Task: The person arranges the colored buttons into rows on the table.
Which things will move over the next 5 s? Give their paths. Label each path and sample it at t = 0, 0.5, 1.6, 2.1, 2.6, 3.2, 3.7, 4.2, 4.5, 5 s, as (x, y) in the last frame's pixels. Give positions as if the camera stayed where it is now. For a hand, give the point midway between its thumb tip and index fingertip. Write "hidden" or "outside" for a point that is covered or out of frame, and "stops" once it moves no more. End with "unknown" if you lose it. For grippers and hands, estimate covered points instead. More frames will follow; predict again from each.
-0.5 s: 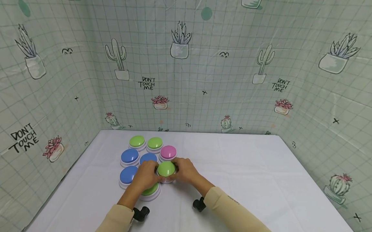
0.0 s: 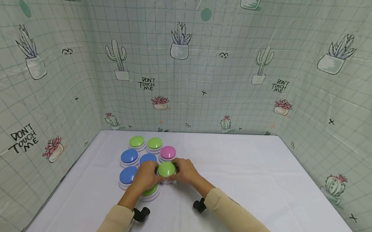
green button with white base: (166, 171) (170, 170) (187, 161) (194, 157) (199, 151) (201, 149) stops
left hand: (165, 174) (169, 173) (184, 161) (190, 157) (196, 151) stops
right hand: (170, 171) (174, 170) (191, 161) (197, 156) (203, 151) (205, 148) stops

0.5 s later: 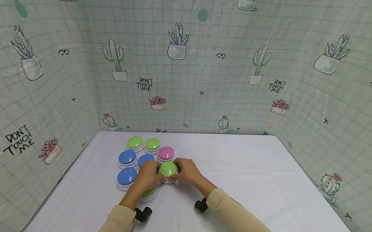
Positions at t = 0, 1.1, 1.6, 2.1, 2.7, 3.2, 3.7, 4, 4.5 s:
green button with white base: (168, 171) (185, 161) (192, 157) (197, 152) (199, 149) stops
left hand: (167, 173) (182, 162) (188, 157) (194, 151) (196, 149) stops
right hand: (172, 171) (189, 161) (195, 157) (201, 151) (203, 149) stops

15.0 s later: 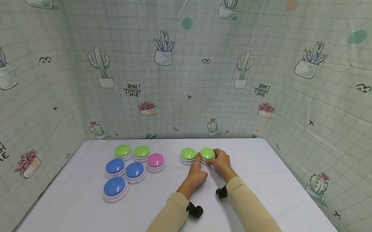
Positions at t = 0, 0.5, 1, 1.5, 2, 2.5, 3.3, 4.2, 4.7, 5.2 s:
blue button with white base: (115, 188) (115, 188) (115, 188) (115, 188) (115, 188) (115, 188) (116, 185) (118, 185) (122, 186) (136, 186)
left hand: (203, 163) (205, 162) (204, 162) (198, 168) (160, 164) (126, 168) (116, 183) (116, 185) (119, 186) (134, 185)
right hand: (212, 155) (212, 155) (211, 155) (212, 149) (178, 149) (140, 169) (126, 184) (125, 183) (129, 183) (143, 183)

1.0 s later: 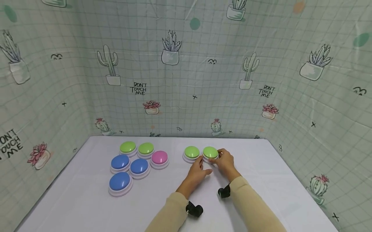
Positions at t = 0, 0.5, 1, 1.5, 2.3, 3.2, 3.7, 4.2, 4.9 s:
blue button with white base: (120, 183) (120, 183) (120, 183) (120, 183) (122, 183) (123, 183) (128, 184) (142, 184) (171, 172)
left hand: (208, 162) (203, 167) (165, 163) (131, 166) (121, 181) (121, 183) (124, 184) (139, 184) (167, 172)
right hand: (215, 155) (216, 149) (183, 148) (145, 168) (132, 182) (131, 181) (134, 182) (148, 182) (176, 172)

